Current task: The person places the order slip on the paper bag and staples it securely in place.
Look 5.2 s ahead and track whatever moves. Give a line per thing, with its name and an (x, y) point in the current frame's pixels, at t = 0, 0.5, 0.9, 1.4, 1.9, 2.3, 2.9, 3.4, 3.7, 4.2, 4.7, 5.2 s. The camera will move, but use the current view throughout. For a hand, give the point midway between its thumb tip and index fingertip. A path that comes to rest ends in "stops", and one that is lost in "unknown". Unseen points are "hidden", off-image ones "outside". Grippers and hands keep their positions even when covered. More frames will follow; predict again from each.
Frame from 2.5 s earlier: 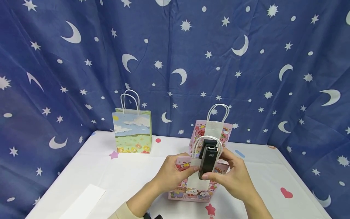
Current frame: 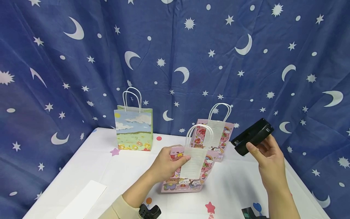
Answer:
black stapler: (252, 137) (245, 144) (242, 149) (239, 154) (236, 160) (233, 163) stops
pink cartoon paper bag with slip: (189, 170) (188, 169) (188, 169) (188, 169) (188, 169) (188, 169) (188, 169) (188, 169) (186, 169) (184, 167) (184, 166) (181, 165)
left hand: (191, 155) (190, 154) (191, 154) (190, 154) (191, 154) (191, 154) (191, 154) (190, 154) (188, 154) (182, 156) (179, 163) (169, 168)
right hand: (252, 137) (245, 141) unknown

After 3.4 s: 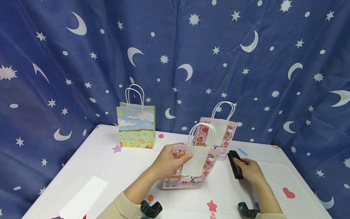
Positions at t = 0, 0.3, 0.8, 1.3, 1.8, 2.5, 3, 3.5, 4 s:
pink cartoon paper bag with slip: (190, 168) (189, 168) (186, 166) (186, 165) (184, 164) (175, 149) (177, 139) (175, 135) (175, 135)
left hand: (193, 153) (191, 153) (185, 154) (181, 162) (171, 166) (161, 154) (162, 144) (161, 139) (161, 144)
right hand: (236, 158) (241, 153) (232, 146) (204, 168) (197, 168) (193, 153) (188, 150) (186, 147) (182, 152)

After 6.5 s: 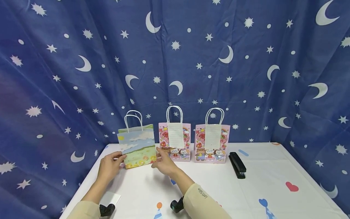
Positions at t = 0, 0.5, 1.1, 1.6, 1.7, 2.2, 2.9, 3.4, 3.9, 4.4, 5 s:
green and blue landscape paper bag: (138, 147) (139, 151) (161, 163) (186, 176) stops
white paper order slip: (109, 201) (109, 201) (109, 201) (109, 201) (109, 201) (109, 201) (109, 201) (105, 204) (102, 206) (105, 204) (128, 181)
left hand: (125, 155) (126, 159) (145, 171) (167, 182) (169, 184) (173, 158) (172, 167) (148, 173) (105, 199) (105, 202) (125, 186)
right hand: (153, 156) (155, 160) (181, 161) (206, 173) (207, 173) (199, 157) (199, 163) (198, 162) (201, 166) stops

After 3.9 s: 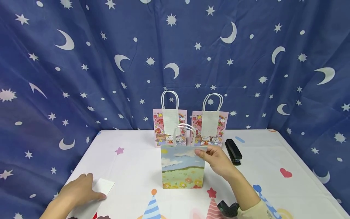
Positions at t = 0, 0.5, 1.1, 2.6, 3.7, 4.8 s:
white paper order slip: (94, 198) (98, 195) (119, 174) (173, 163) (176, 156) (174, 156)
left hand: (99, 188) (99, 192) (118, 177) (173, 154) stops
right hand: (198, 156) (194, 154) (195, 155) (194, 154) (189, 152) (222, 137)

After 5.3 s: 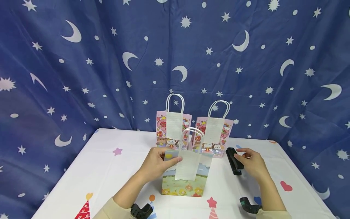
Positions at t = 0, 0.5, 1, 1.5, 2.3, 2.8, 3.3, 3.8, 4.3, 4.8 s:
black stapler: (235, 161) (234, 161) (235, 160) (245, 144) (244, 142) (229, 151) (204, 149) (197, 147) (194, 151) (194, 150)
left hand: (176, 162) (174, 163) (175, 163) (176, 162) (179, 159) (176, 161) (182, 159) stops
right hand: (235, 152) (235, 157) (237, 154) (246, 143) (239, 142) (219, 152) (195, 151) (198, 145) (190, 156) (189, 155)

